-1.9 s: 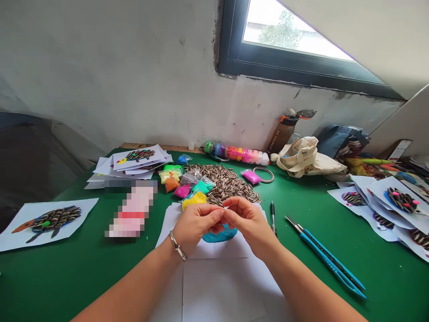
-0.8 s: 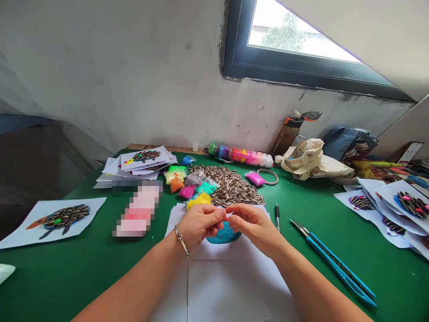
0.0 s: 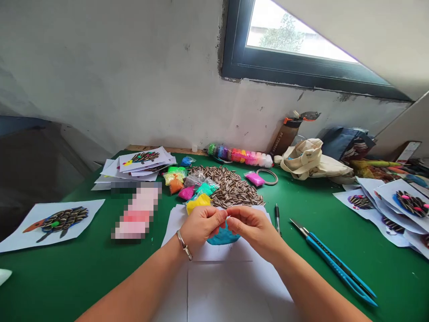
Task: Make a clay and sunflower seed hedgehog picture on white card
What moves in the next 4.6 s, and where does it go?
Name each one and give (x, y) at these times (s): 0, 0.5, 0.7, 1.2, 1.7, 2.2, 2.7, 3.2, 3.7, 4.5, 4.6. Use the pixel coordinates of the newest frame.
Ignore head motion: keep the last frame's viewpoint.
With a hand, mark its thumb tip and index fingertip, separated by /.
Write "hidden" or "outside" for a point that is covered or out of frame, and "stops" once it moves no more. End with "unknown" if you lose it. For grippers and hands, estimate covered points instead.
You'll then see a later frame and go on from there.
small yellow clay piece: (227, 218) (225, 219) (226, 218) (229, 217) (225, 219) (202, 237) stops
left hand: (232, 211)/(221, 227) (226, 204)/(226, 228) (232, 209)/(227, 228) (234, 216)/(227, 227) (225, 206)/(222, 222) (200, 216)/(200, 226) (198, 234)/(197, 235) stops
right hand: (228, 219)/(223, 218) (229, 219)/(223, 218) (229, 216)/(224, 219) (231, 215)/(229, 217) (230, 215)/(227, 221) (206, 231)/(202, 239) (209, 230)/(206, 234) (210, 239)/(203, 237) (213, 240)/(202, 238) (215, 239)/(204, 236) (220, 236)/(205, 234)

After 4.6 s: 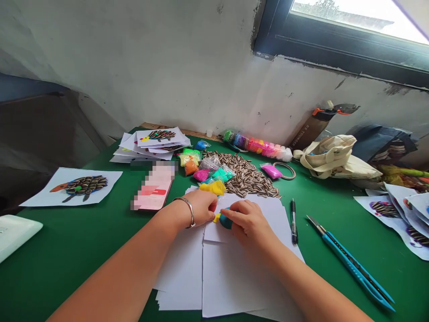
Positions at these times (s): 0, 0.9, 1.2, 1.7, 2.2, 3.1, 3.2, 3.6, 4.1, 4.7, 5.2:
right hand: (234, 220)/(219, 216) (228, 222)/(216, 220) (229, 222)/(217, 218) (232, 221)/(218, 217) (229, 226)/(217, 223) (226, 228)/(217, 228) (229, 227)/(216, 225) (223, 228)/(215, 226) stops

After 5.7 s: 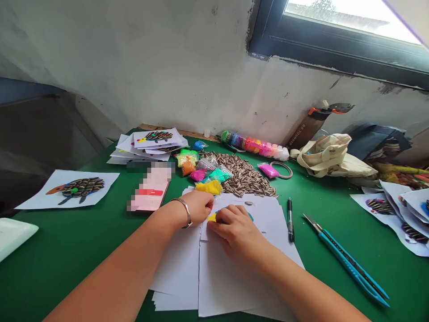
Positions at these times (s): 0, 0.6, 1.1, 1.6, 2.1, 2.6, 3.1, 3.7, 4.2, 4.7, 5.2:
right hand: (218, 229)/(210, 230) (217, 227)/(210, 230) (217, 227)/(207, 225) (219, 227)/(209, 226) (220, 229)/(211, 229) (226, 225)/(214, 223) (223, 222)/(216, 223) (222, 223)/(212, 221) (221, 221)/(209, 218) (229, 222)/(213, 219) (233, 234)/(220, 225)

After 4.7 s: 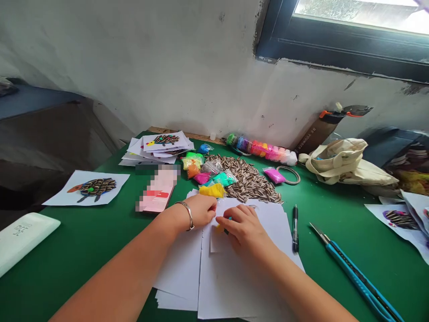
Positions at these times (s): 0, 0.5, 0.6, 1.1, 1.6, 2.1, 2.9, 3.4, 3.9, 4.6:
left hand: (213, 214)/(213, 216) (218, 218)/(212, 217) (217, 219)/(212, 217) (217, 219)/(212, 216) (216, 219)/(212, 216) (215, 216)/(212, 215) (216, 215)/(212, 215) (215, 216)/(212, 216) (216, 215)/(211, 215) (221, 206)/(215, 208)
right hand: (231, 227)/(216, 223) (235, 239)/(222, 230) (230, 243)/(221, 233) (231, 242)/(223, 231) (227, 245)/(221, 231) (224, 243)/(220, 222) (227, 256)/(223, 221) (227, 254)/(225, 218) (272, 211)/(269, 193) (251, 242)/(243, 237)

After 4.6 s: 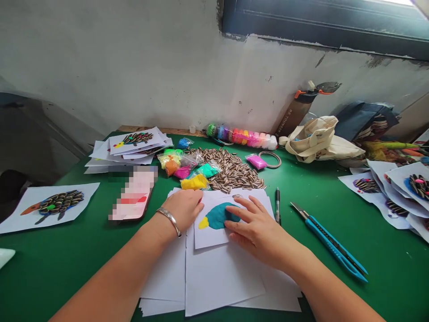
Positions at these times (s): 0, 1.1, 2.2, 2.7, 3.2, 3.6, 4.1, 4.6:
left hand: (203, 202)/(198, 206) (216, 237)/(214, 214) (209, 236)/(216, 203) (211, 236)/(216, 202) (210, 235)/(215, 202) (210, 238)/(215, 199) (213, 236)/(216, 198) (208, 238)/(211, 207)
right hand: (233, 234)/(226, 230) (232, 238)/(225, 225) (209, 246)/(202, 222) (203, 250)/(198, 217) (202, 249)/(198, 219) (211, 235)/(203, 213) (240, 197)/(234, 201) (245, 193)/(239, 191)

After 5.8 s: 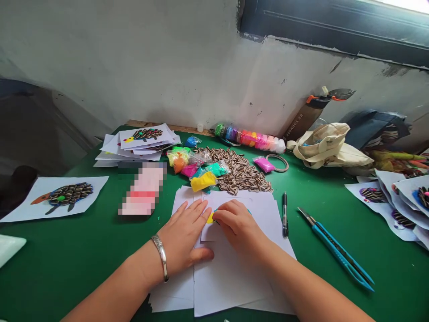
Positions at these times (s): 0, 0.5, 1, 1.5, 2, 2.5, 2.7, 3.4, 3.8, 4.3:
striped sunflower seed: (216, 221) hidden hidden hidden hidden hidden (244, 196) (259, 189) (256, 189) (254, 191)
right hand: (220, 217)/(211, 220) (215, 220)/(209, 222) (216, 220)/(209, 222) (216, 220)/(210, 222) (217, 218)/(211, 221) (227, 208)/(220, 211) (250, 196)/(243, 196) (264, 189)/(257, 188) (262, 190)/(254, 190) (259, 192)/(253, 193)

